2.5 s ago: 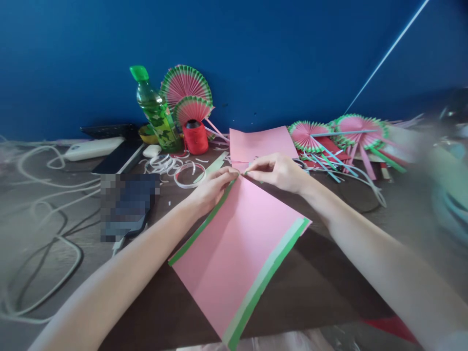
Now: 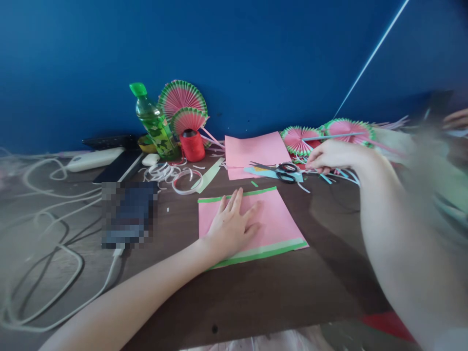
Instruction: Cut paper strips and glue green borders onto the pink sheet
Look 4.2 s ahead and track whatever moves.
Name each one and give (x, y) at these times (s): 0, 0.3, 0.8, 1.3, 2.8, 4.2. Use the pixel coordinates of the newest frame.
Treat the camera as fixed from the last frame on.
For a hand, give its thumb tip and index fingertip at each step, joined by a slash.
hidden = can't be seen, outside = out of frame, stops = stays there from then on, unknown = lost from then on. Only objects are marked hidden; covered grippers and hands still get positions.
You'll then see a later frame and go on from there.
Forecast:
left hand: (259, 224)/(261, 202) (260, 225)/(255, 200) (236, 218)/(229, 195) (230, 218)/(224, 196) (228, 218)/(219, 196) (227, 216)/(218, 194)
right hand: (306, 168)/(307, 170) (256, 185)/(249, 190) (255, 202)/(238, 195) (258, 203)/(244, 195) (260, 206)/(245, 194) (267, 194)/(258, 190)

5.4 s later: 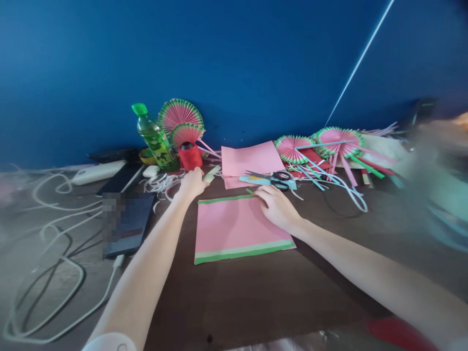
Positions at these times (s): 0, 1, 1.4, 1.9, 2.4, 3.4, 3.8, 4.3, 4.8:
black-handled scissors: (273, 178) (274, 173) (265, 172) (251, 173) stops
wide pale green paper strip: (210, 175) (201, 158) (203, 156) (210, 152) (211, 153) (213, 153) (213, 154) (214, 153) (217, 156)
left hand: (208, 185)/(204, 176) (212, 161)/(210, 160) (209, 158)/(209, 160) (215, 153)/(215, 155) (217, 154)/(217, 156) (208, 150)/(210, 152) (209, 151)/(210, 152) (209, 151)/(209, 153) (214, 152)/(214, 154)
right hand: (263, 200)/(252, 197) (285, 180)/(275, 176) (269, 181)/(260, 174) (250, 182)/(248, 179) stops

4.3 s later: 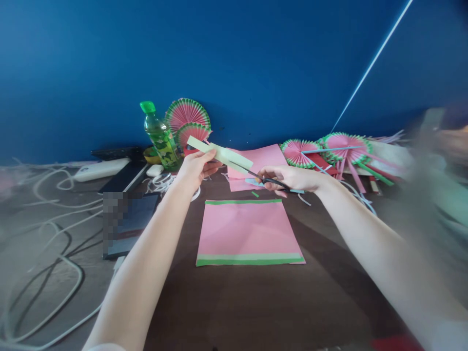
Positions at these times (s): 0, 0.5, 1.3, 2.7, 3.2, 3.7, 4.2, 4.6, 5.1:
wide pale green paper strip: (222, 154) (225, 157) (227, 157) (231, 160) (232, 160) (233, 160) (236, 163) stops
left hand: (216, 151)/(217, 153) (221, 153)/(221, 155) (226, 158)/(225, 155) (239, 167)/(235, 162) (237, 167)/(235, 162) (232, 162)/(230, 162) (233, 165)/(235, 165) (236, 167)/(238, 167) (237, 166)/(239, 167)

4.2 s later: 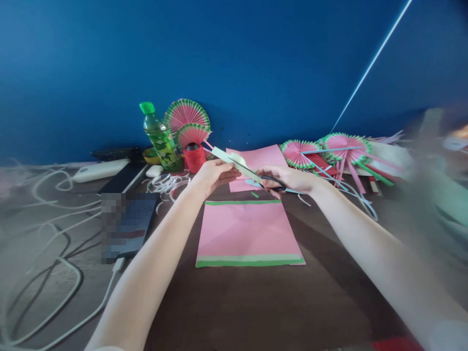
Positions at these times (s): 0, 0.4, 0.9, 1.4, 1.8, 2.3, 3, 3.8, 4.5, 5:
black-handled scissors: (257, 174) (258, 175) (258, 174) (257, 175) (257, 174) (257, 174) (257, 174) (257, 174) (270, 173) (269, 173)
wide pale green paper strip: (235, 164) (239, 166) (239, 166) (240, 167) (245, 171) (245, 171) (247, 174) (249, 176) (245, 191) (245, 191)
narrow pale green paper strip: hidden hidden hidden hidden hidden hidden hidden hidden (248, 183) (242, 218)
left hand: (232, 165)/(234, 165) (236, 168)/(238, 168) (237, 166)/(238, 168) (233, 163)/(236, 165) (241, 168)/(243, 170) (241, 168)/(243, 170) (237, 168)/(240, 168) (240, 169)/(242, 170) (234, 173)/(233, 173) (232, 202)/(228, 199)
right hand: (257, 183)/(256, 182) (256, 182)/(254, 182) (256, 184)/(255, 183) (256, 182)/(255, 183) (256, 181)/(252, 182) (256, 182)/(254, 182) (256, 181)/(255, 181) (255, 184)/(254, 182) (263, 180)/(266, 175) (263, 181)/(266, 177)

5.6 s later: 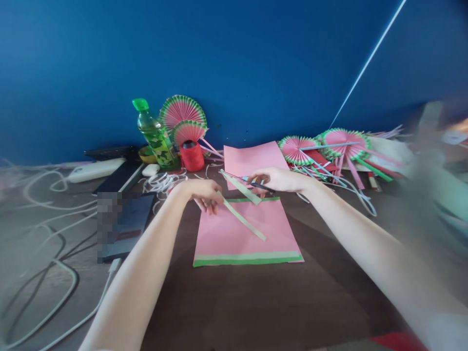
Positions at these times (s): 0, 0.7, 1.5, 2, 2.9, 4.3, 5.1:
black-handled scissors: (251, 183) (248, 187) (250, 187) (244, 201) (252, 186) (247, 181) (249, 175)
narrow pale green paper strip: (244, 220) (230, 231) (238, 216) (231, 212) (237, 205) stops
left hand: (227, 206)/(220, 204) (210, 207)/(211, 208) (210, 204)/(213, 204) (209, 209)/(209, 209) (211, 207)/(206, 205) stops
right hand: (250, 193)/(245, 185) (248, 193)/(244, 190) (252, 199)/(245, 191) (254, 209)/(242, 198) (251, 197)/(244, 186) (254, 190)/(244, 182) (255, 184)/(247, 177)

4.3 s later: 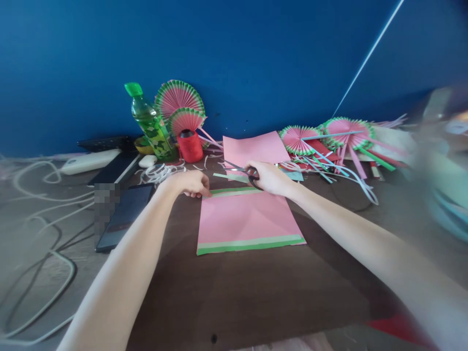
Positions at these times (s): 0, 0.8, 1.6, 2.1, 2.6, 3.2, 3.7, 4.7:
black-handled scissors: (247, 172) (249, 165) (254, 149) (253, 166) (251, 172) (250, 172) (249, 172) (253, 170)
wide pale green paper strip: (237, 177) (239, 172) (235, 163) (220, 177) (219, 180) (221, 180) (220, 181) (211, 164)
left hand: (210, 199)/(204, 195) (208, 198)/(206, 195) (237, 159)/(238, 161) (227, 168)/(231, 170) (232, 171)/(236, 178) (234, 172)/(239, 178) (233, 171)/(239, 178) (213, 171)/(217, 163)
right hand: (254, 181)/(244, 172) (255, 174)/(247, 167) (244, 170)/(248, 157) (249, 178)/(250, 175) (246, 183)/(247, 181) (245, 186)/(246, 181) (244, 184)/(247, 182) (248, 180)/(252, 181)

